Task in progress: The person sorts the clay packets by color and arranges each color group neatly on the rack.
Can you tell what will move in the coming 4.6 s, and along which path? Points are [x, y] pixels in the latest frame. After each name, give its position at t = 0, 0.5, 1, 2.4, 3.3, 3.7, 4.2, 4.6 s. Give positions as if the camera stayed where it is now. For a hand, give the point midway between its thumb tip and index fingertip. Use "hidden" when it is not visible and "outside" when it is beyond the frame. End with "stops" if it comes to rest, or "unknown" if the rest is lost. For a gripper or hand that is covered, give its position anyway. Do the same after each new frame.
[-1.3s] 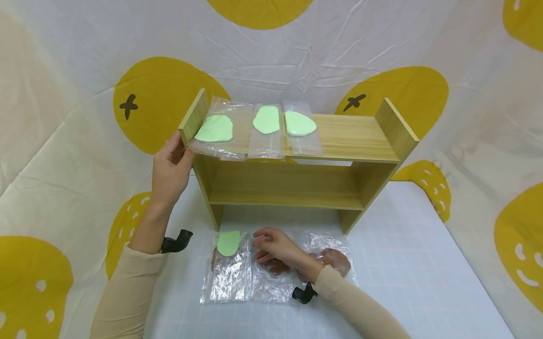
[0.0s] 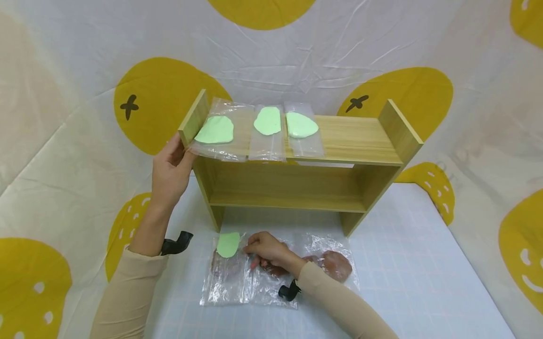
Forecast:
green clay packet: [229, 255] [231, 254] [232, 254] [253, 245] [316, 206] [349, 172] [378, 108] hidden
right hand: [241, 253] [241, 247] [244, 244] [266, 227] [334, 191] [375, 155] [409, 88] unknown

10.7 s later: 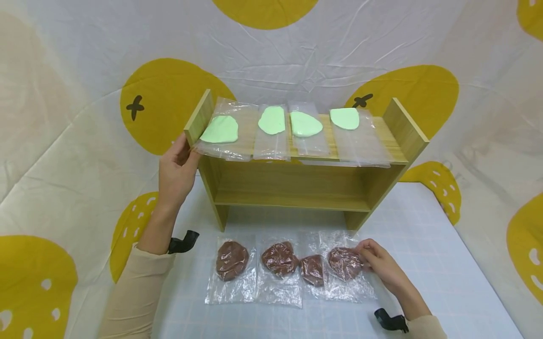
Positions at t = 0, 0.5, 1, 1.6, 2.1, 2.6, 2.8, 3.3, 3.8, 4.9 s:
brown clay packet: [344, 264] [345, 265] [341, 261] [331, 254] [305, 243] [273, 230] [262, 229] [246, 222] [242, 217] [241, 207]
right hand: [358, 251] [358, 251] [357, 251] [349, 243] [323, 231] [291, 217] [281, 217] [265, 211] [259, 213] [251, 222]

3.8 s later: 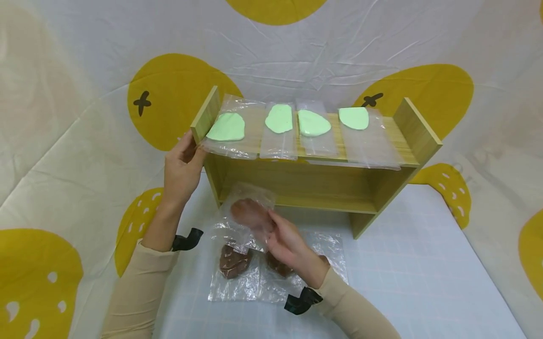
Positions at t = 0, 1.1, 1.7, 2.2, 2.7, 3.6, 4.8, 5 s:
brown clay packet: [247, 217] [247, 206] [247, 196] [246, 192] [247, 185] stops
right hand: [264, 212] [256, 221] [258, 225] [257, 219] [259, 212] [288, 227] [336, 241] [340, 245]

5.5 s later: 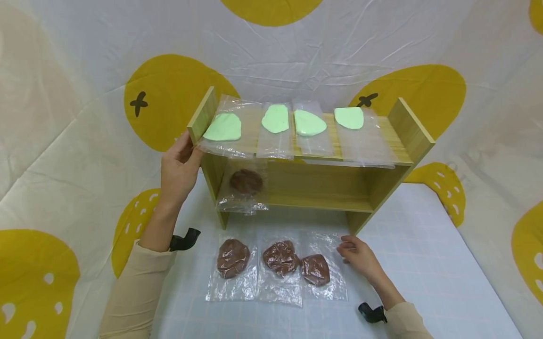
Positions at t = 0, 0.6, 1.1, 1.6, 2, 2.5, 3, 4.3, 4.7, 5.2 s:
brown clay packet: [320, 266] [320, 266] [319, 265] [319, 264] [320, 264] [320, 263] [320, 261] [308, 250] [302, 232] [295, 213]
right hand: [341, 247] [339, 250] [339, 250] [337, 256] [334, 257] [333, 264] [335, 263] [323, 254] [317, 238] [308, 221]

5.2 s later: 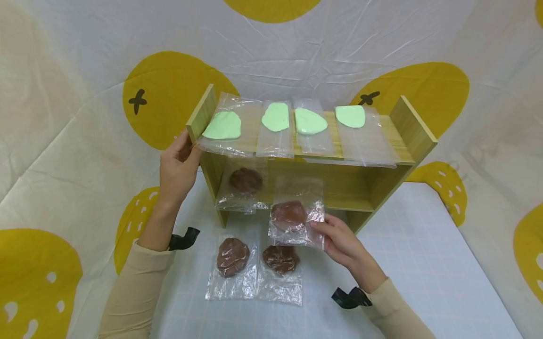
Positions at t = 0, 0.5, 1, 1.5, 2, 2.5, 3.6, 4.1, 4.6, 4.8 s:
brown clay packet: [295, 213] [291, 199] [288, 196] [288, 189] stops
right hand: [308, 220] [306, 218] [299, 218] [292, 215] [294, 222] [297, 232] [299, 247] [300, 243] [298, 240] [293, 249]

